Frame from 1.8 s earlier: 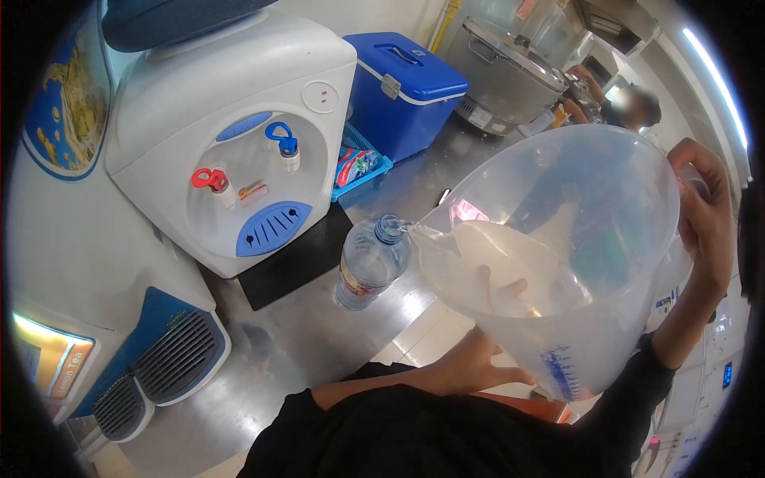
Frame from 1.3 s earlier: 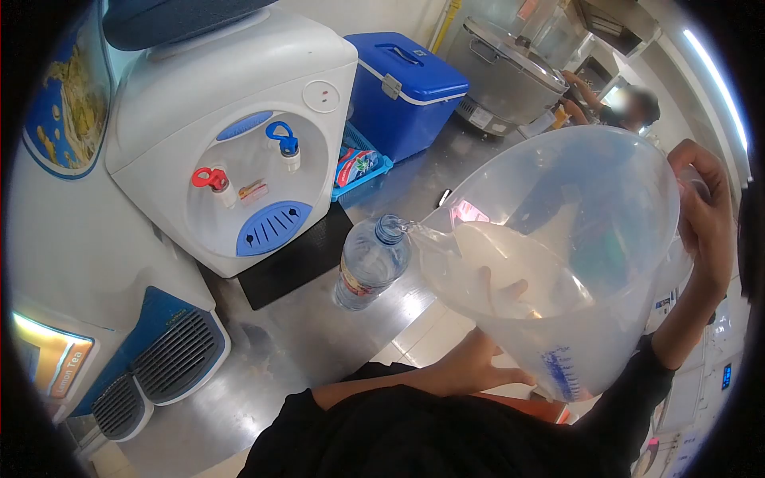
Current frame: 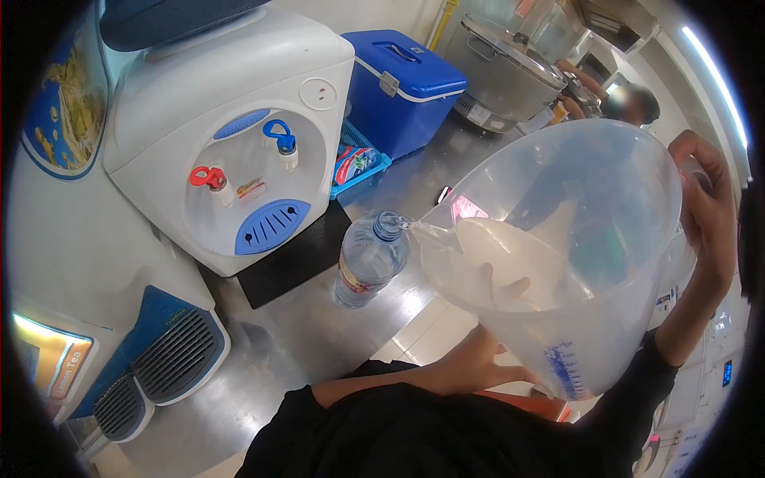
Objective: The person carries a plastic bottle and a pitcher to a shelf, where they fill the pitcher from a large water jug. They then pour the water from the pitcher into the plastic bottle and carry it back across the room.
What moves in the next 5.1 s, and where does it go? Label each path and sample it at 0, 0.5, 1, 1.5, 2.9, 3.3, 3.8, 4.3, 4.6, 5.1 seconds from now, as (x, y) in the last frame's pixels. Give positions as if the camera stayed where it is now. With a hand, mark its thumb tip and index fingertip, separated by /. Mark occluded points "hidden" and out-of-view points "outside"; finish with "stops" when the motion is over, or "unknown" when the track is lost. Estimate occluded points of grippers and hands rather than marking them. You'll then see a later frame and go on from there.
right hand: (668, 166)/(666, 157) (668, 163)/(666, 157) (670, 165)/(668, 156) (671, 163)/(669, 159) (670, 159)/(667, 152) (668, 154)/(667, 148) (672, 157)/(670, 150) (671, 148)/(668, 143) (671, 155)/(670, 149) (671, 154)/(670, 151)

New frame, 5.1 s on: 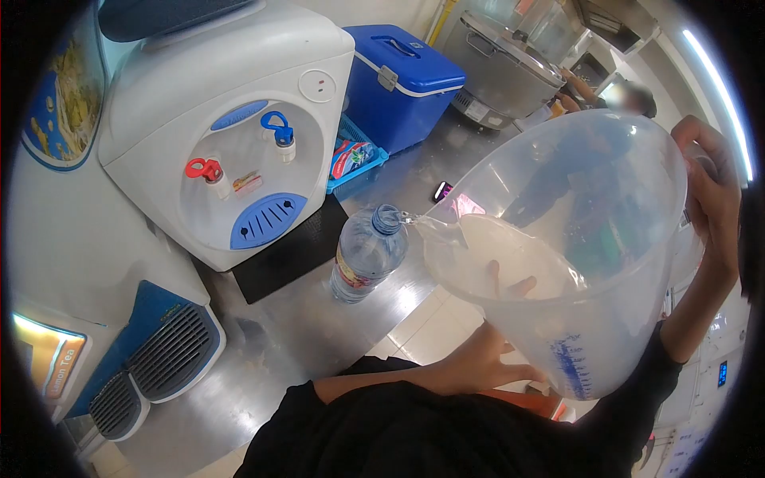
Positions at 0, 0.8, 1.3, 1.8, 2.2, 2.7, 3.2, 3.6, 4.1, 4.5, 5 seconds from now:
left hand: (541, 374)/(539, 305) (533, 377)/(540, 298) (536, 377)/(541, 299) (539, 379)/(541, 295) (534, 378)/(543, 295) (539, 377)/(545, 296) (540, 377)/(546, 301) (545, 373)/(546, 320) stops
right hand: (673, 152)/(671, 149) (667, 139)/(668, 146) (665, 137)/(667, 145) (663, 135)/(664, 139) (664, 136)/(666, 136) (662, 131)/(664, 137) (659, 131)/(663, 131) (662, 130)/(667, 132) (666, 125)/(667, 127) (664, 120)/(668, 119) (666, 126)/(669, 128)

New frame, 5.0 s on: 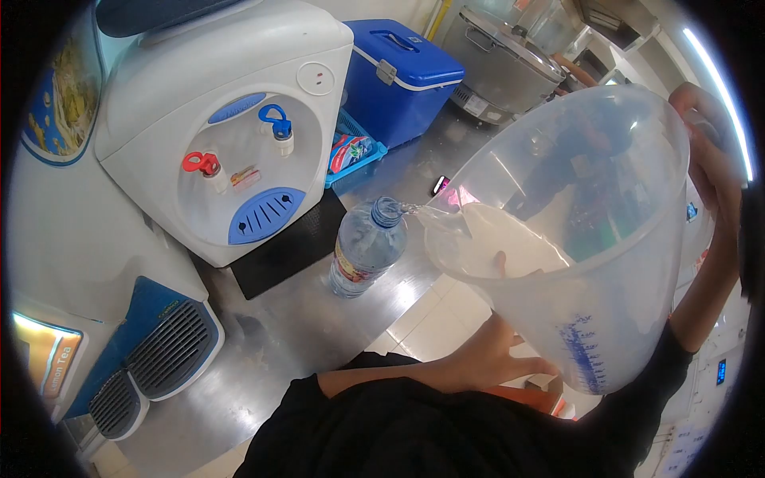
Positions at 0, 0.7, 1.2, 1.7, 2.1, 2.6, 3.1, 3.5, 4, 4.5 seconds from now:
left hand: (552, 366)/(550, 311) (545, 371)/(551, 301) (548, 369)/(552, 304) (547, 371)/(552, 302) (548, 371)/(549, 295) (554, 367)/(555, 316) (550, 369)/(552, 295) (549, 369)/(553, 297) (556, 365)/(555, 307) (556, 366)/(556, 306)
right hand: (668, 120)/(671, 123) (666, 116)/(670, 117) (665, 107)/(667, 106) (667, 103)/(664, 106) (672, 107)/(670, 110) (671, 105)/(670, 108) (670, 105)/(665, 103) (673, 99)/(665, 96) (667, 97)/(663, 99) (665, 95)/(664, 98)

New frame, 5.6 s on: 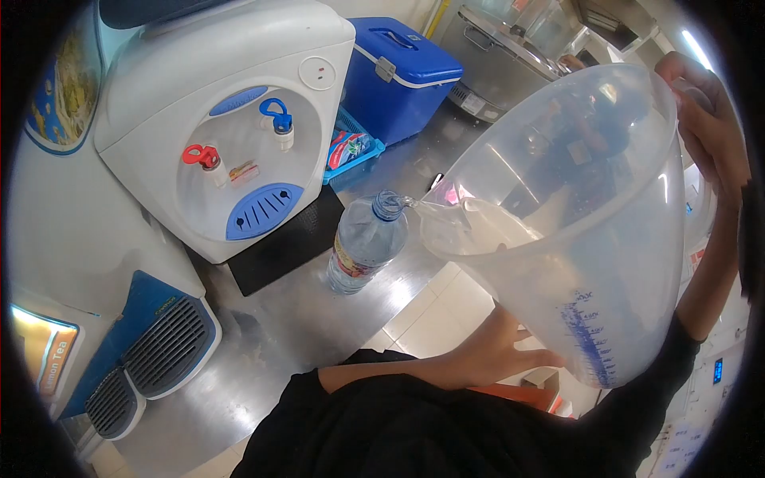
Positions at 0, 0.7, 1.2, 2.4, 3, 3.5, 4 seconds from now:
left hand: (560, 358)/(559, 312) (557, 357)/(558, 307) (557, 358)/(559, 312) (560, 356)/(559, 301) stops
right hand: (662, 92)/(663, 99) (660, 82)/(657, 91) (661, 78)/(654, 81) (649, 72)/(644, 79) stops

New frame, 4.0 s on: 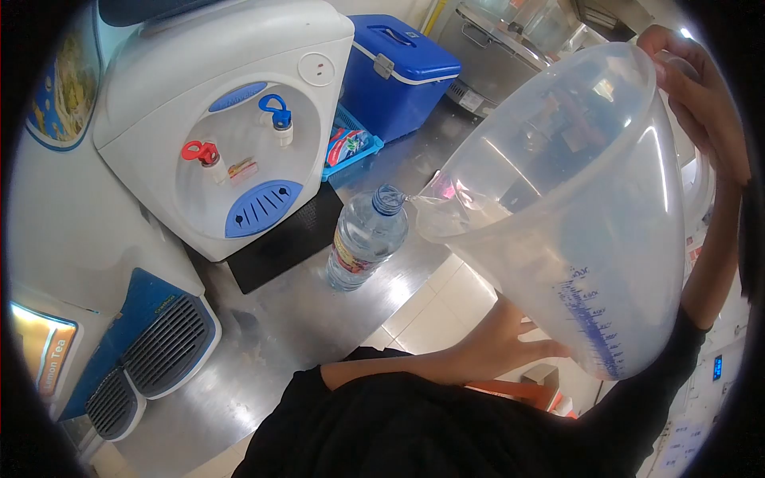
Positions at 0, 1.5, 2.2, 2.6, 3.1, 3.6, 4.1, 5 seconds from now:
clear plastic measuring pitcher: (570, 206) (451, 212) (421, 177) (421, 177) (421, 177) hidden hidden hidden
clear plastic water bottle: (367, 238) (367, 238) (361, 238) (370, 231) (346, 297) outside hidden hidden
left hand: (562, 349)/(558, 294) (346, 288)/(325, 260) (367, 286)/(344, 221) (381, 268)/(346, 220) (373, 326)/(305, 302) outside unknown
right hand: (645, 61)/(641, 72) (523, 232)/(523, 234) (389, 287)/(409, 237) (383, 262)/(385, 210) (372, 327)/(349, 271) outside unknown

